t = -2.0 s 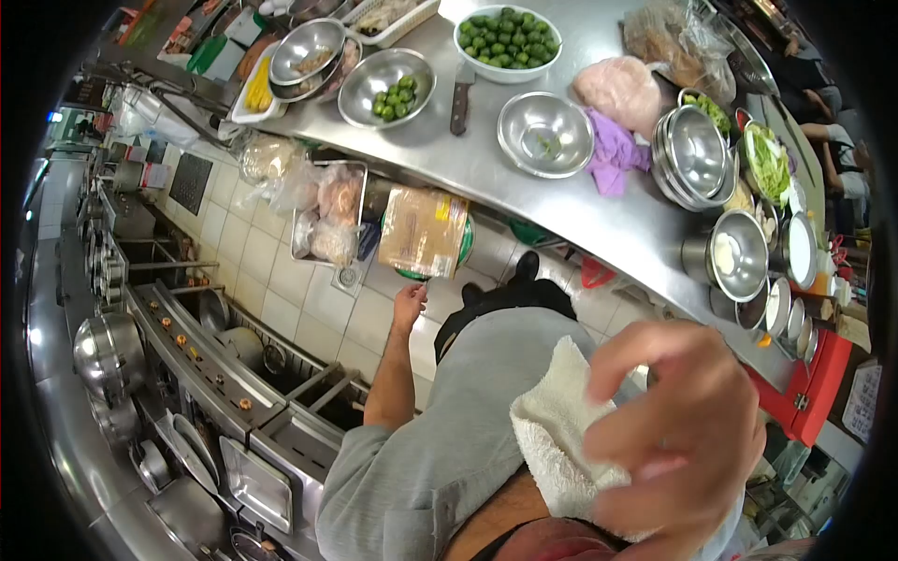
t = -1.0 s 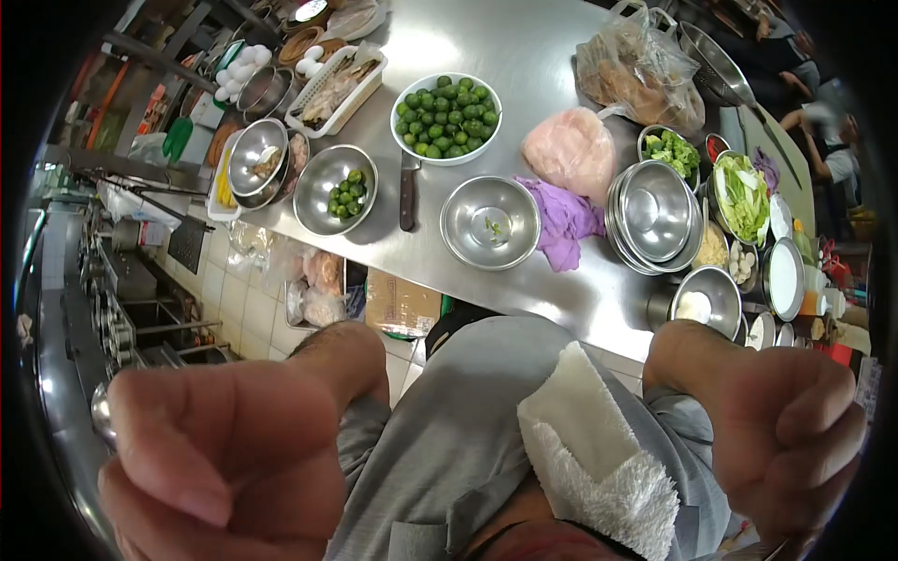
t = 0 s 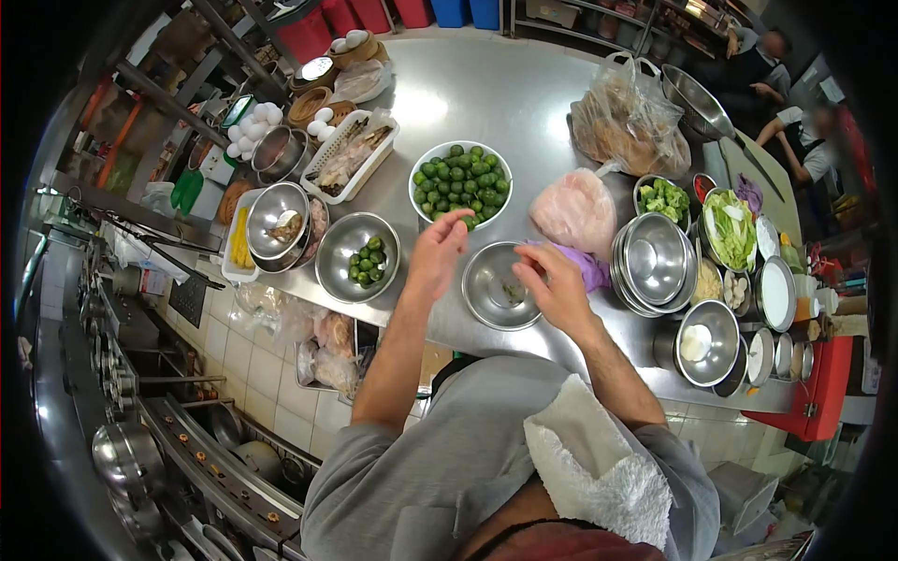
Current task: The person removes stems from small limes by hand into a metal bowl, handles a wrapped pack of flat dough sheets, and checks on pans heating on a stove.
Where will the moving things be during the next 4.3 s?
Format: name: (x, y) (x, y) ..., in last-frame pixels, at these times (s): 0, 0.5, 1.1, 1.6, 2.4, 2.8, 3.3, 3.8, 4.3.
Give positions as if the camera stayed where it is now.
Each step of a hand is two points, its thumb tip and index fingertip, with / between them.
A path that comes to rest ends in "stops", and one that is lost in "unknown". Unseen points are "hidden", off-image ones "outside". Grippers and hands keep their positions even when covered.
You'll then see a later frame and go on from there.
white bowl of limes: (460, 185) (460, 185) (470, 222) stops
metal bowl with lime stems: (505, 286) (507, 286) (550, 314) (534, 315) stops
small green lime: hidden hidden hidden hidden hidden (514, 279) (514, 298) (470, 286) (429, 275)
left hand: (463, 226)/(467, 214) (476, 235)/(462, 214) (490, 272)/(482, 268) (475, 265)/(464, 252) (475, 261)/(471, 242) (499, 276)/(516, 269) (504, 283)/(512, 284) (522, 291)/(523, 294) (443, 281)/(430, 266)
right hand: (520, 270)/(519, 254) (543, 285)/(548, 255) (585, 299)/(578, 272) (566, 304)/(570, 275) (553, 295)/(557, 271) (519, 292)/(521, 271) (518, 304)/(518, 289) (525, 308)/(525, 297) (540, 307)/(540, 301)

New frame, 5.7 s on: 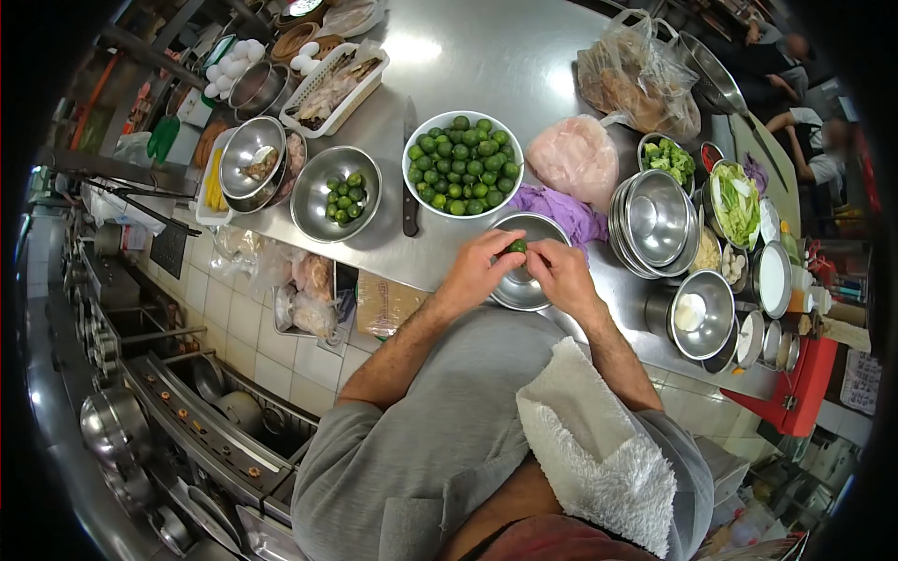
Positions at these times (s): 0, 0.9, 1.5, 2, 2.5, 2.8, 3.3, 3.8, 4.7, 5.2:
small green lime: hidden hidden (501, 236) (513, 263) (513, 267) (523, 264) (339, 189) hidden hidden hidden
left hand: (520, 258)/(522, 233) (411, 193)/(391, 182) (504, 247)/(501, 223) (513, 270)/(515, 254) (514, 280)/(519, 262) (517, 278)/(522, 258) (356, 196)/(341, 179) (466, 171)/(456, 147) (508, 243)/(512, 238) (519, 250)/(522, 247)
right hand: (530, 257)/(528, 249) (523, 259)/(525, 248) (515, 244)/(516, 230) (522, 262)/(519, 258) (523, 264)/(524, 266) (530, 260)/(528, 260) (531, 263)/(528, 257) (523, 270)/(522, 260) (516, 255)/(516, 242) (526, 260)/(525, 252)

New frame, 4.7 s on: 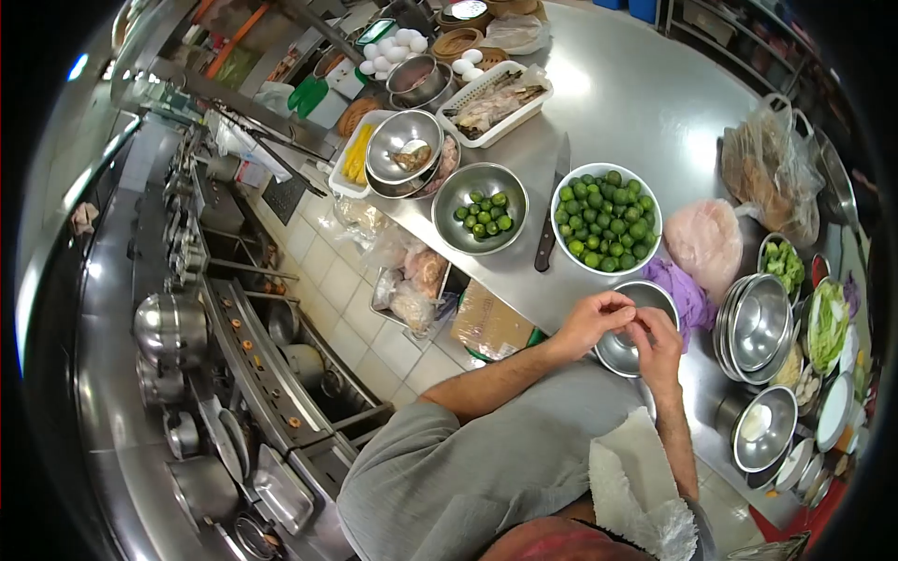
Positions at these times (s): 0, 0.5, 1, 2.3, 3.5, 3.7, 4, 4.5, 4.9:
small green lime: hidden hidden hidden hidden (631, 319) (636, 318) (515, 229) hidden hidden
left hand: (629, 310)/(633, 305) (636, 319)/(639, 316) (637, 317)/(639, 310) (629, 229)/(637, 208) (629, 328)/(640, 306) (631, 329)/(641, 308) (525, 243)/(521, 219) (607, 220)/(613, 197) (631, 279)/(643, 258)
right hand: (634, 324)/(638, 312) (639, 330)/(641, 322) (643, 326)/(645, 316) (639, 337)/(641, 325) (638, 321)/(637, 316) (647, 320)/(642, 320) (641, 326)/(645, 333) (637, 333)/(640, 330) (653, 298)/(657, 286)

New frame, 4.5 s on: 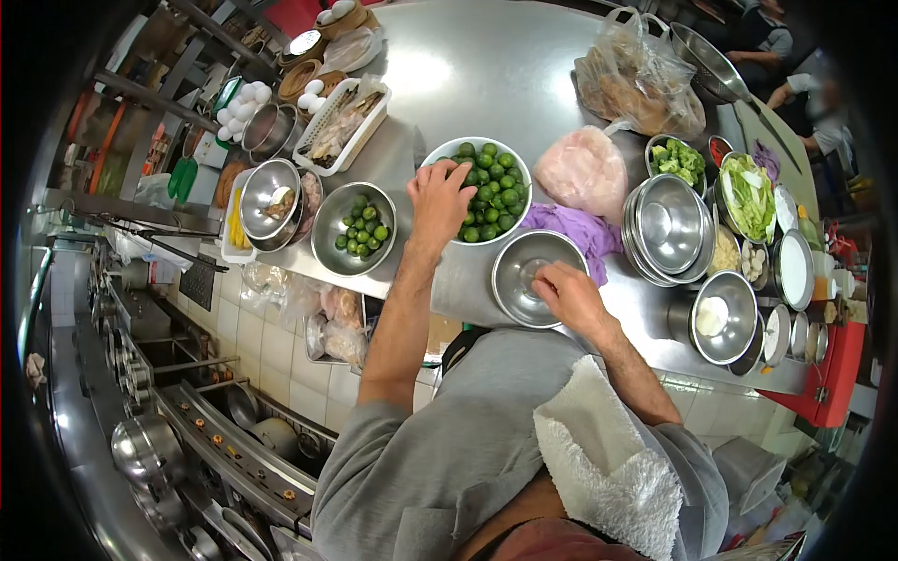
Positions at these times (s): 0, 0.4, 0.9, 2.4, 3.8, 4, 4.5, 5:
small green lime: hidden (515, 231) (522, 275) hidden hidden hidden hidden hidden
small green lime: hidden hidden hidden hidden (533, 276) (478, 249) hidden hidden
left hand: (470, 192)/(467, 167) (506, 237)/(512, 212) (525, 280)/(528, 263) (431, 216)/(426, 191) (534, 281)/(533, 273) (488, 254)/(480, 245) (446, 217)/(448, 189) (481, 212)/(484, 191)
right hand: (539, 285)/(541, 281) (533, 246)/(534, 233) (534, 282)/(533, 275) (536, 283)/(534, 274) (541, 277)/(545, 277) (550, 274)/(549, 270) (542, 285)/(540, 277) (538, 275)/(535, 266)

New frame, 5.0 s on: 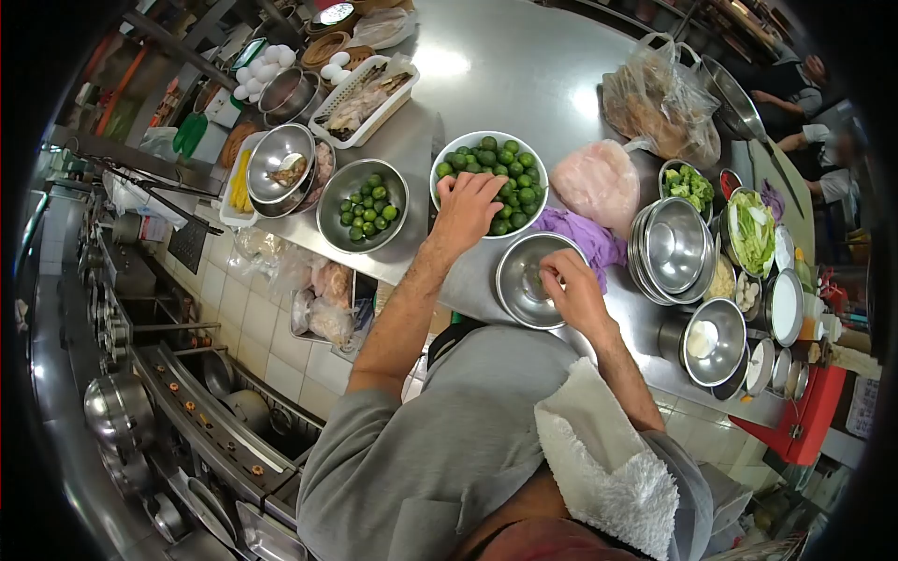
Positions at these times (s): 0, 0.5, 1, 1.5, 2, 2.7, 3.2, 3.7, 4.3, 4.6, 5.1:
small green lime: hidden (525, 234) (534, 268) (531, 269) (418, 220) hidden hidden hidden hidden hidden hidden
small green lime: hidden hidden hidden hidden hidden hidden (524, 258) (535, 273) (533, 270) (536, 270) hidden
left hand: (497, 206)/(503, 186) (518, 246)/(526, 221) (534, 275)/(539, 257) (529, 276)/(536, 263) (430, 226)/(421, 210) (457, 199)/(446, 182) (523, 270)/(528, 246) (535, 284)/(541, 263) (533, 276)/(539, 260) (532, 274)/(536, 257) (417, 205)/(412, 184)
right hand: (546, 276)/(544, 267) (547, 252)/(547, 231) (541, 277)/(545, 275) (537, 278)/(540, 285) (549, 278)/(550, 276) (544, 281)/(545, 269) (534, 268)/(532, 253) (541, 281)/(545, 277) (539, 276)/(545, 275) (550, 267)/(552, 268) (550, 279)/(549, 269)

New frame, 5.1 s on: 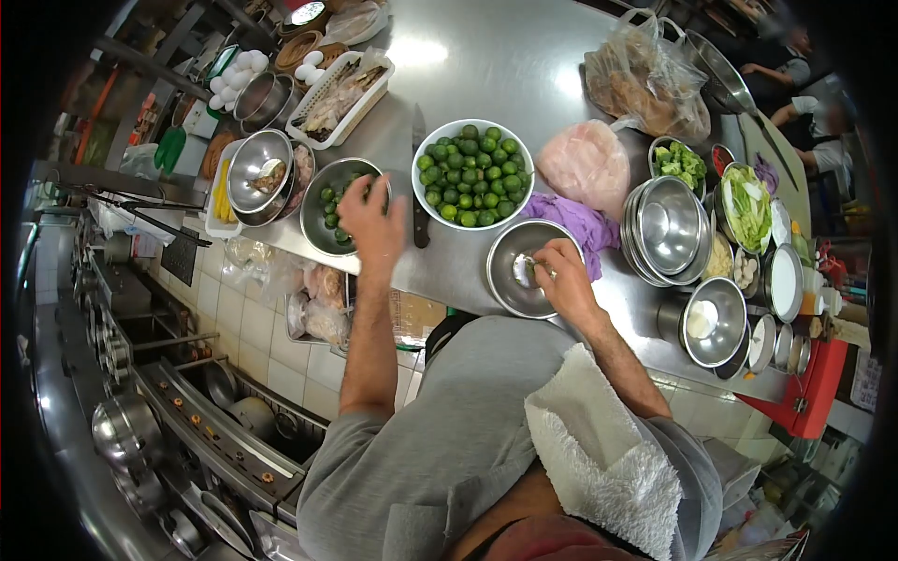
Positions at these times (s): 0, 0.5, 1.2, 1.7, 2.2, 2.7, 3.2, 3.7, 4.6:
small green lime: hidden hidden (514, 252) (525, 262) (523, 258) (521, 254) (521, 262) (463, 234) hidden
left hand: (400, 202)/(392, 181) (471, 190)/(474, 167) (516, 259)/(518, 241) (524, 269)/(530, 253) (522, 262)/(526, 258) (518, 259)/(524, 250) (525, 270)/(526, 257) (470, 248)/(466, 227) (460, 192)/(472, 184)

